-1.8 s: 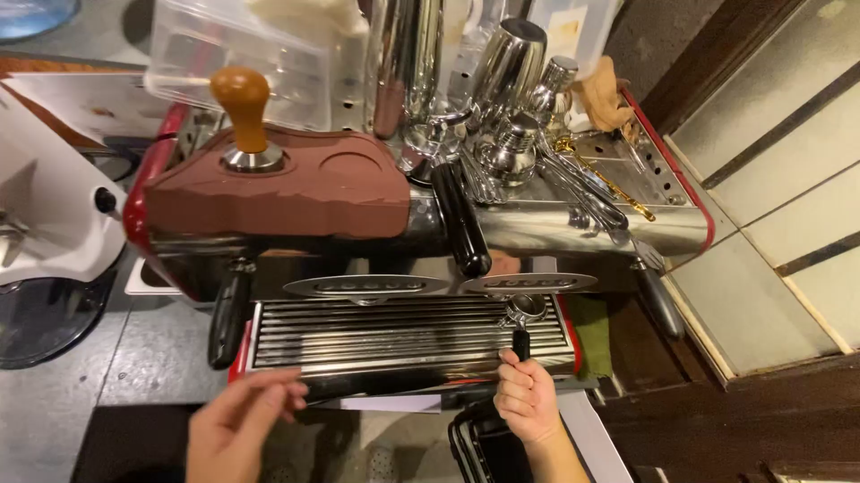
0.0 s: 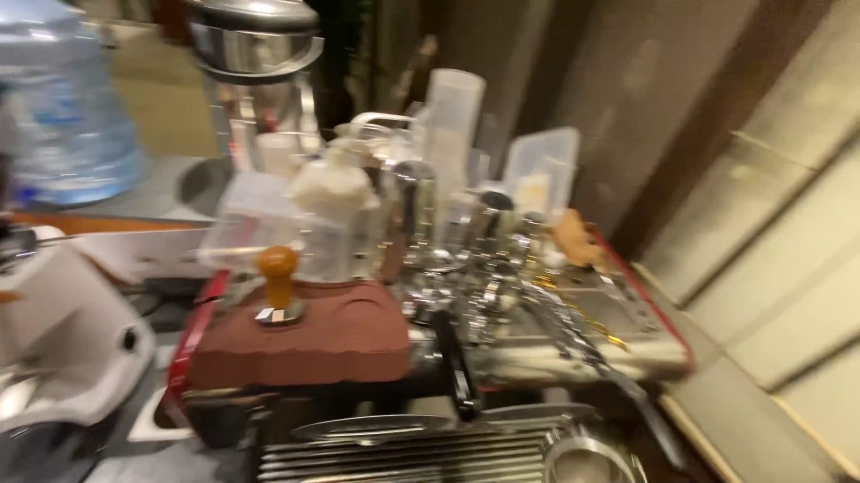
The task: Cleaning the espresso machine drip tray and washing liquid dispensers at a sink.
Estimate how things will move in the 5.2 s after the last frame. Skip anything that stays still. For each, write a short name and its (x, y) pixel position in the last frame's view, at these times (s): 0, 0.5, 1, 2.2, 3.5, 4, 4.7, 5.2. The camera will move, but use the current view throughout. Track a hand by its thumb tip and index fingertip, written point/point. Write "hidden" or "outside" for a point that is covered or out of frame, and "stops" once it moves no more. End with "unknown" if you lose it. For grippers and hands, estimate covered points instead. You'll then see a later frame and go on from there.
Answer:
slatted steel drip grate: (410, 459) (410, 459) (410, 459) (410, 459) (464, 413) (414, 441) (417, 440) (413, 446)
steel drip tray pan: (410, 464) (410, 464) (410, 464) (410, 464) (467, 423) (415, 453) stops

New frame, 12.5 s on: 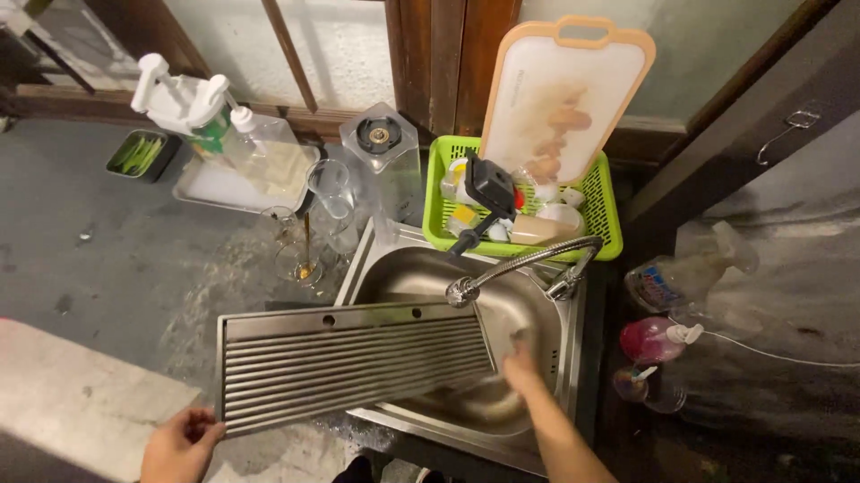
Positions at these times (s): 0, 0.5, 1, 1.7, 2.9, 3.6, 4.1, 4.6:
slatted steel drip grate: (357, 362) (356, 337) (380, 334) (372, 319) (388, 318) stops
steel drip tray pan: (357, 366) (344, 340) (341, 338) (354, 315) (379, 310) (370, 316) (364, 316) (370, 319)
flexible chrome faucet sprayer: (524, 260) (524, 260) (521, 263) (515, 241) (508, 233) (524, 252) (515, 251) (507, 233)
chrome faucet lever: (560, 286) (547, 274) (545, 262) stops
left hand: (219, 427)/(212, 421) (226, 393)/(218, 387) (276, 376)/(267, 373) (340, 327)/(338, 302) (272, 374)/(266, 363) (275, 378)/(277, 369) (267, 379)/(271, 369) (267, 383)/(268, 371)
right hand: (505, 355)/(514, 340) (512, 301)/(517, 288) (474, 286)/(484, 273) (445, 271)/(468, 264) (431, 257)/(442, 247) (453, 289)/(468, 270) (441, 280)/(452, 260) (431, 264)/(441, 246)

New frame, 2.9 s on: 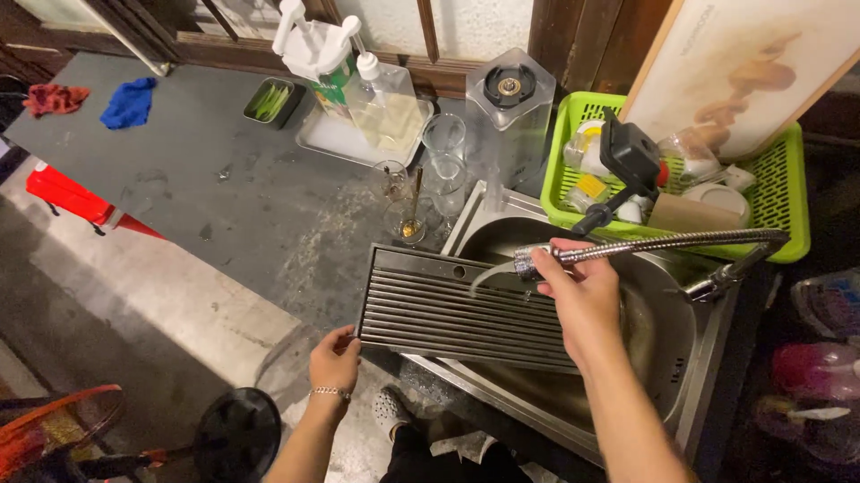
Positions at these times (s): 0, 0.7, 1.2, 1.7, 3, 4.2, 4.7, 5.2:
slatted steel drip grate: (477, 310) (478, 316) (470, 313) (473, 314) (450, 298) (470, 305) (485, 322) (494, 323)
steel drip tray pan: (477, 313) (475, 319) (468, 317) (471, 318) (462, 275) stops
flexible chrome faucet sprayer: (645, 244) (657, 267) (648, 265) (643, 242) (616, 255) (668, 230) (662, 232) (648, 227)
left hand: (357, 341)/(352, 328) (360, 346)/(361, 337) (352, 345)/(356, 335) (352, 348)/(353, 335) (374, 340)/(386, 341) (452, 323)/(461, 291) (464, 366)/(463, 319) (466, 367)/(467, 318)
right hand: (540, 258)/(552, 245) (556, 293)/(576, 274) (545, 282)/(561, 261) (537, 264)/(551, 245) (518, 292)/(535, 274) (576, 268)/(597, 253) (551, 261)/(569, 247) (537, 250)/(553, 235)

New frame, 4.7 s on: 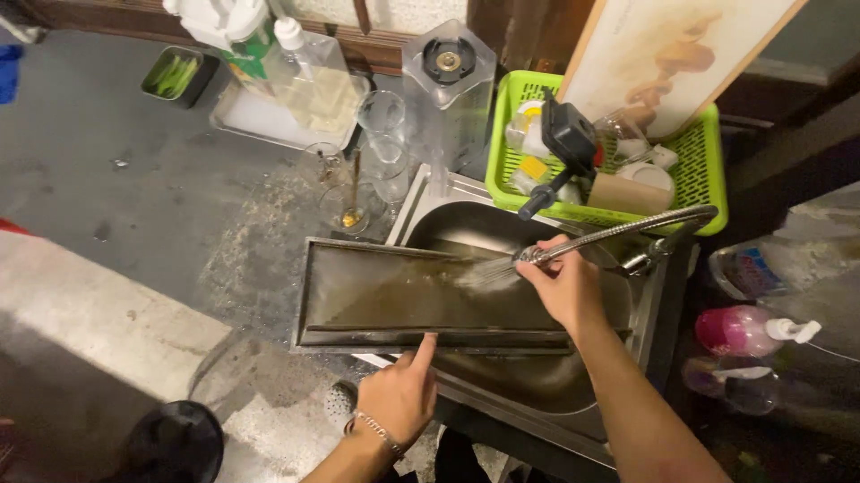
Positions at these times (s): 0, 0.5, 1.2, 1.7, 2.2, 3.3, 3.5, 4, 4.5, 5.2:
slatted steel drip grate: (450, 334) (459, 335) (456, 338) (438, 344) (426, 357) (431, 352) (432, 349) (413, 324) (412, 285) (404, 299)
flexible chrome faucet sprayer: (615, 231) (606, 232) (618, 226) (612, 223) (563, 209) (618, 250) (623, 258) (571, 247) (564, 209) (592, 165)
left hand: (431, 381)/(427, 331) (434, 383)/(430, 331) (429, 379)/(423, 339) (428, 383)/(425, 341) (424, 409)/(428, 359) (415, 403)/(418, 352) (415, 397)/(417, 351) (416, 368)/(418, 317) (401, 273)/(399, 249) (428, 288)/(427, 262)
right hand: (511, 263)/(527, 248) (497, 255)/(511, 238) (506, 284)/(518, 267) (535, 307)/(552, 292) (512, 301)/(528, 288) (567, 321)/(583, 301) (577, 328)/(592, 307) (531, 306)/(548, 288) (507, 271)/(526, 259) (497, 252)/(516, 238)

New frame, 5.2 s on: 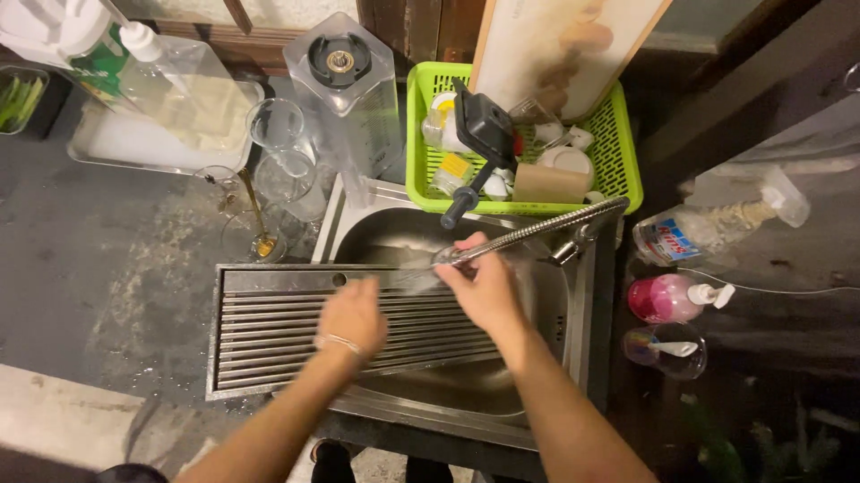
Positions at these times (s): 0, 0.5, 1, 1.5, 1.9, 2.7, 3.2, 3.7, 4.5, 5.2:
slatted steel drip grate: (357, 326) (361, 326) (383, 324) (380, 315) (370, 327) (343, 371) (314, 385) (344, 428) outside hidden
steel drip tray pan: (357, 330) (357, 330) (392, 333) (382, 325) (371, 343) (346, 403) (307, 423) outside outside hidden
flexible chrome faucet sprayer: (531, 231) (566, 243) (607, 261) (585, 278) (582, 279) (584, 292) stops
chrome faucet lever: (566, 252) (566, 252) (566, 252) (566, 252) (566, 252) (566, 252) (568, 256) (607, 299) hidden hidden
left hand: (381, 312)/(375, 285) (412, 303)/(407, 300) (269, 357)/(251, 322) (236, 340)/(245, 341) (238, 366)/(247, 359) (211, 448)/(205, 414) outside/(183, 467) outside/(256, 469) outside outside
right hand: (446, 270)/(463, 253) (446, 279)/(461, 261) (483, 293)/(500, 269) (485, 301)/(497, 278) (498, 310)/(509, 283) (477, 306)/(475, 284) (552, 250)/(537, 241) (439, 381)/(418, 329) outside/(569, 459) unknown

